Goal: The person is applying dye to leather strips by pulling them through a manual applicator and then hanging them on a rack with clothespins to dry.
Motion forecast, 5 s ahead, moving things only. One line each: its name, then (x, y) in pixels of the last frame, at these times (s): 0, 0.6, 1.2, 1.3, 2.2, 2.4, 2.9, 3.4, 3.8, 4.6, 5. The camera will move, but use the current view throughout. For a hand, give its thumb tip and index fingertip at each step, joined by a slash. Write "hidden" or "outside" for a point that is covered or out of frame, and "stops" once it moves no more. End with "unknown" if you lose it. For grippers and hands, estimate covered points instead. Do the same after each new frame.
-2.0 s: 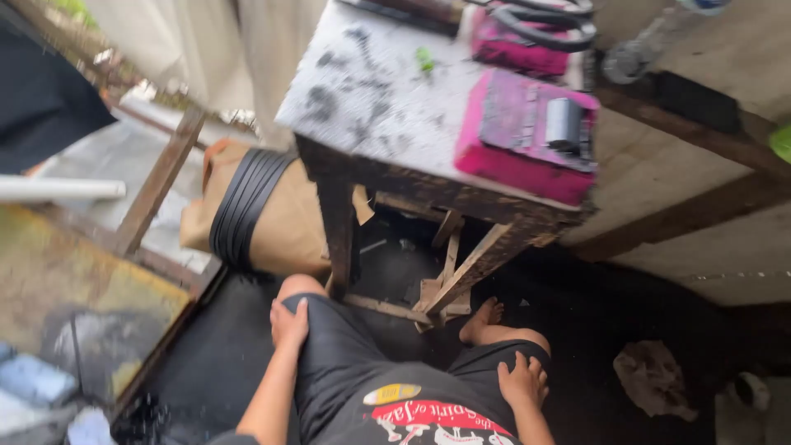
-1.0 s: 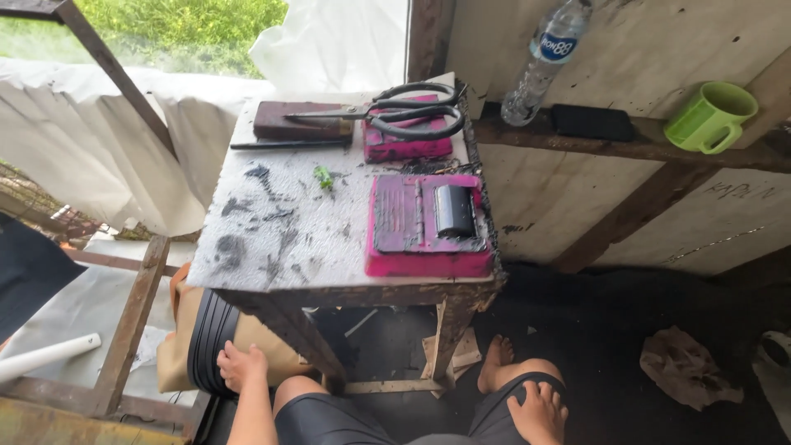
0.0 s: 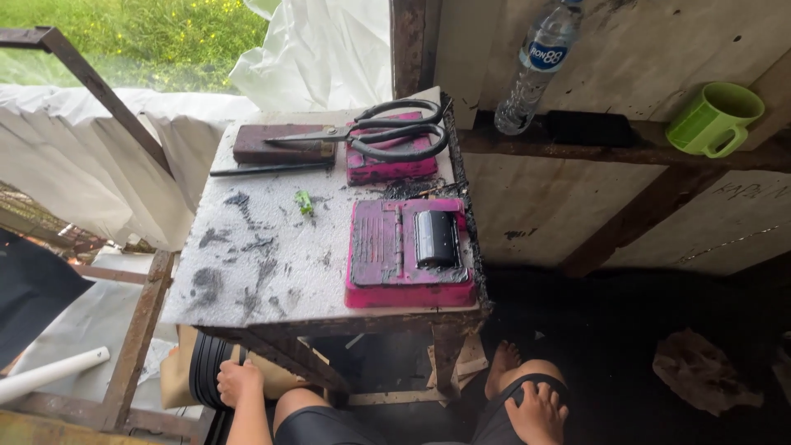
black leather strip: hidden (235, 369) outside outside (453, 392) (465, 381) (475, 369) (495, 390) (508, 408) outside outside
left hand: (244, 361)/(235, 366) (227, 408)/(227, 406) outside outside (363, 422)/(364, 419) (350, 420)/(354, 418) (341, 423)/(345, 407) outside/(415, 399) outside/(454, 411) outside outside
right hand: (513, 399)/(522, 393) (476, 385)/(485, 400) outside outside (570, 385)/(575, 371) (606, 355)/(611, 343) (615, 347)/(627, 311) (623, 358)/(628, 340) (620, 371)/(626, 357) outside/(614, 377) outside

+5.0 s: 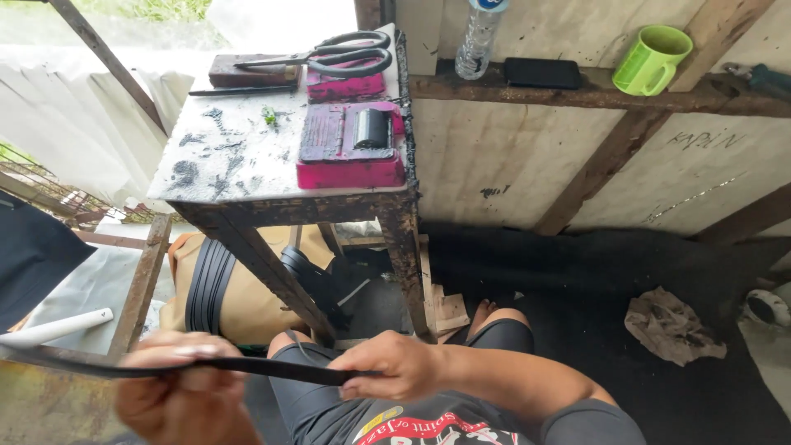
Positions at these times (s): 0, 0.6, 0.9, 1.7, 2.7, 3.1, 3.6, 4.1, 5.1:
black leather strip: (253, 366) (319, 357) (378, 333) (353, 280) (121, 115) (247, 124) (269, 111) (247, 118) (285, 131)
left hand: (204, 356)/(189, 358) (211, 326)/(190, 313) (360, 340)/(360, 334) (277, 307)/(275, 294) (64, 126)/(59, 111) (247, 147)/(239, 109) (245, 118)/(245, 105) (211, 121)/(205, 115) (253, 129)/(250, 127)
right hand: (345, 393)/(330, 384) (404, 370)/(411, 374) (408, 335)/(415, 338) (488, 267)/(481, 254) (410, 95)/(404, 88) (409, 85)/(405, 80) (408, 97)/(388, 92) (384, 115)/(367, 108) (414, 116)/(400, 119)

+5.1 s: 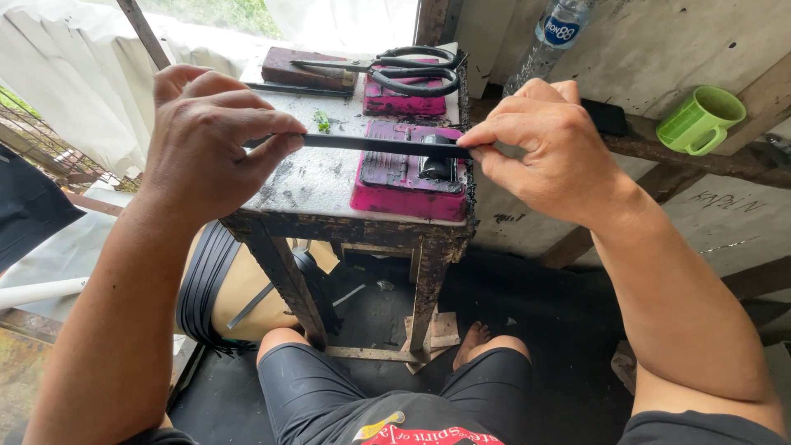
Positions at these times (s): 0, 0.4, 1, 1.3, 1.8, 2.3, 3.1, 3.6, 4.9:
black leather strip: (340, 142) (387, 146) (457, 154) (460, 146) (413, 143) (344, 128) (335, 141) (424, 151) (348, 146)
left hand: (306, 135)/(302, 132) (359, 136)/(353, 138) (422, 146)/(421, 145) (432, 135)/(428, 138) (398, 132)/(396, 132) (310, 118)/(305, 125) (296, 133)/(293, 132) (394, 140)/(393, 140) (297, 148)/(297, 140)
right hand: (477, 147)/(463, 149) (528, 156)/(518, 153) (592, 167)/(586, 165) (605, 156)/(598, 127) (474, 138)/(455, 138) (419, 142)/(407, 138) (404, 146)/(390, 147) (499, 152)/(484, 158) (453, 149)/(434, 145)

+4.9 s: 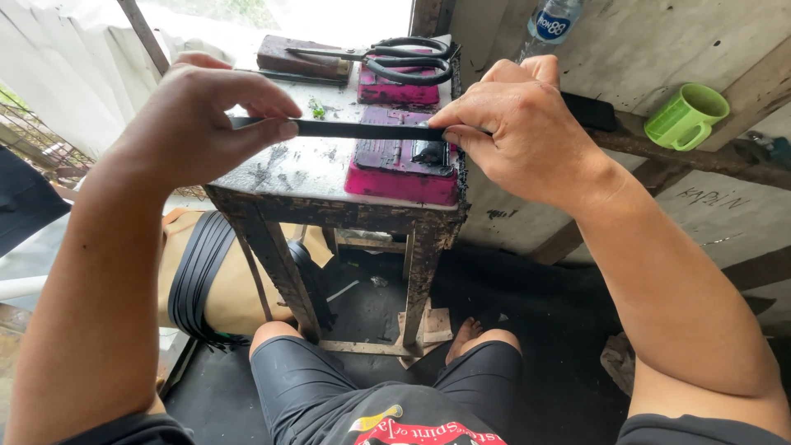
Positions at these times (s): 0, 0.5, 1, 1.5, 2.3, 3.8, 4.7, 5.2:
black leather strip: (346, 130) (376, 132) (447, 138) (471, 140) (359, 128) (478, 146) (445, 151) (366, 124)
left hand: (295, 131)/(295, 123) (330, 122)/(326, 121) (403, 128)/(402, 119) (437, 127)/(430, 126) (289, 127)/(290, 121) (439, 135)/(431, 137) (431, 145)/(426, 140) (300, 124)/(295, 114)
right hand: (449, 135)/(431, 130) (483, 135)/(464, 138) (547, 145)/(537, 142) (561, 146)/(557, 125) (451, 133)/(428, 126) (579, 156)/(566, 155) (474, 155)/(458, 141) (463, 134)/(440, 130)

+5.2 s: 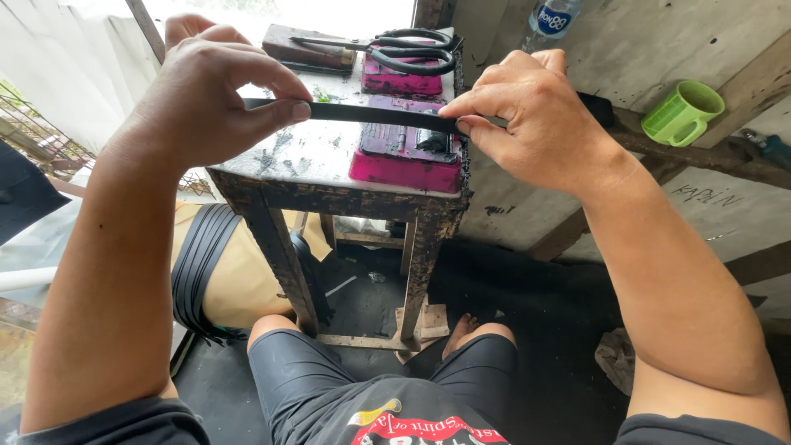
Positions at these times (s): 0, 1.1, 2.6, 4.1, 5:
black leather strip: (371, 114) (469, 130) (502, 135) (425, 118) (422, 125)
left hand: (306, 113)/(301, 102) (422, 120)/(415, 118) (468, 117)/(464, 116) (372, 109)/(370, 103) (367, 116)/(357, 114)
right hand: (466, 124)/(444, 121) (556, 139)/(542, 139) (555, 173)/(551, 164) (495, 121)/(471, 115) (516, 127)/(492, 127)

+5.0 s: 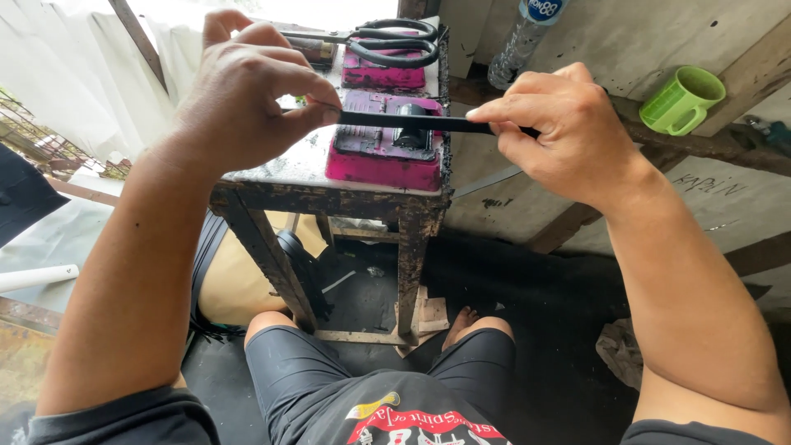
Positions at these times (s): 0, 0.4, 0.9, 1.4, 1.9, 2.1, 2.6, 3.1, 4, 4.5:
black leather strip: (402, 121) (465, 126) (495, 133) (469, 129) (390, 116) (374, 116) (436, 124) (496, 132) (497, 140) (409, 121)
left hand: (345, 113)/(335, 112) (411, 117)/(402, 116) (433, 114)/(425, 117) (446, 114)/(439, 118) (312, 110)/(308, 105) (296, 109)/(291, 106) (361, 118)/(355, 118) (424, 119)/(419, 124) (444, 119)/(440, 121) (332, 117)/(325, 113)
right hand: (500, 121)/(475, 122) (558, 129)/(536, 129) (579, 132)/(549, 123) (498, 125)/(474, 114) (472, 117)/(449, 112) (453, 114)/(431, 112) (511, 121)/(490, 123) (564, 135)/(550, 128) (494, 121)/(468, 115) (473, 116)/(450, 109)

